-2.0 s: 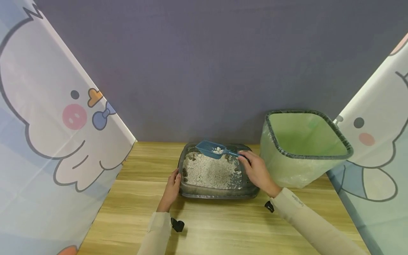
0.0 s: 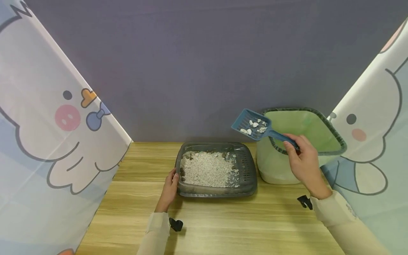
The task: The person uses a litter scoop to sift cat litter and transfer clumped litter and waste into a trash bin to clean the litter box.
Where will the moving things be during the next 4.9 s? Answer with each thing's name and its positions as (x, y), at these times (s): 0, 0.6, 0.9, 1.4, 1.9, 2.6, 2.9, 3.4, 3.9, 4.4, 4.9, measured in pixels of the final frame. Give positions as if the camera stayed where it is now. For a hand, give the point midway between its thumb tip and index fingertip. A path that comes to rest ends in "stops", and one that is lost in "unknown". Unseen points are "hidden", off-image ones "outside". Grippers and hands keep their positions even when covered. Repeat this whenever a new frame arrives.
blue slotted litter scoop: (260, 128) (309, 123) (313, 122) (305, 116) (230, 164) (208, 179) (202, 179) (200, 175) (201, 168) (197, 166) (196, 171)
right hand: (288, 140) (337, 135) (345, 135) (330, 134) (248, 166) (218, 182) (210, 182) (208, 177) (209, 169) (207, 168) (209, 175)

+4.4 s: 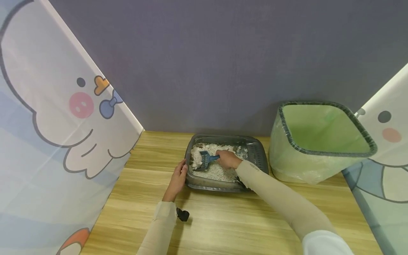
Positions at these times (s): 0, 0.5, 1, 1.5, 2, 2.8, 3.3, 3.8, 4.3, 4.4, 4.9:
blue slotted litter scoop: (207, 159) (206, 165) (213, 155) (223, 145) (227, 144) (230, 146) (232, 146) (229, 150) (242, 136) (249, 131) (322, 120)
right hand: (216, 162) (218, 170) (228, 163) (238, 158) (244, 158) (248, 156) (250, 156) (248, 158) (266, 146) (276, 143) (355, 136)

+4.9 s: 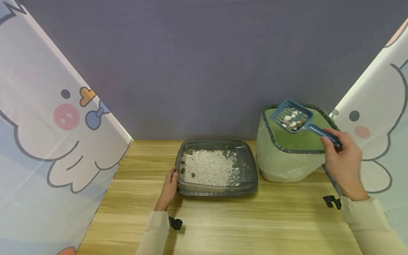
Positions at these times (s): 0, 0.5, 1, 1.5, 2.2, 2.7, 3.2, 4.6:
blue slotted litter scoop: (300, 120) (312, 125) (318, 120) (274, 135) (223, 161) (214, 155) (206, 153) (205, 157)
right hand: (329, 134) (342, 137) (348, 136) (305, 149) (235, 162) (225, 153) (216, 151) (218, 161)

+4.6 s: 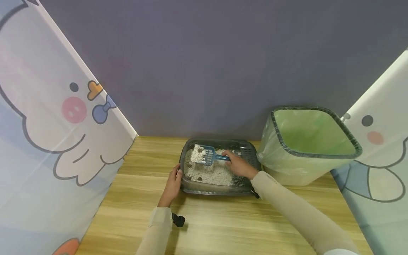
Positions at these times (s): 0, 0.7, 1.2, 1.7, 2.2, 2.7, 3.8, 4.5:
blue slotted litter scoop: (210, 156) (217, 150) (217, 150) (219, 145) (222, 141) (253, 124) (333, 124) (280, 134)
right hand: (223, 160) (235, 158) (235, 158) (237, 154) (241, 151) (277, 135) (367, 137) (310, 148)

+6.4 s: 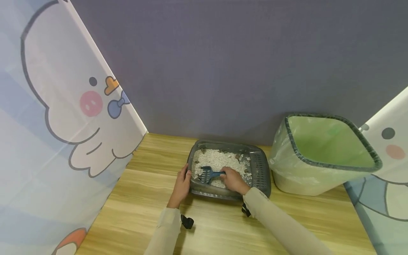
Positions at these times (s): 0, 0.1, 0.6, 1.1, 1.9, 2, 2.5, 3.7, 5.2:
blue slotted litter scoop: (209, 174) (209, 174) (208, 171) (214, 162) (229, 150) (230, 150) (230, 145) (331, 131) (244, 161)
right hand: (219, 177) (220, 178) (221, 176) (229, 171) (249, 161) (249, 161) (251, 157) (363, 145) (259, 166)

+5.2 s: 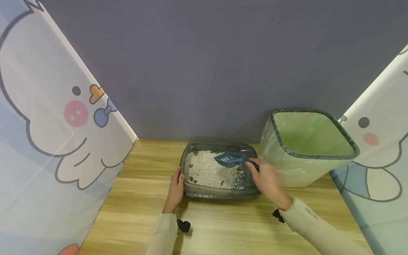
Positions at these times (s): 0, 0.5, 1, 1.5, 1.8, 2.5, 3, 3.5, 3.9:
blue slotted litter scoop: (235, 159) (232, 162) (232, 158) (231, 160) (229, 156) (218, 154) (205, 154) (202, 159) (207, 157)
right hand: (249, 163) (242, 165) (240, 159) (240, 159) (240, 156) (231, 154) (216, 154) (212, 160) (221, 161)

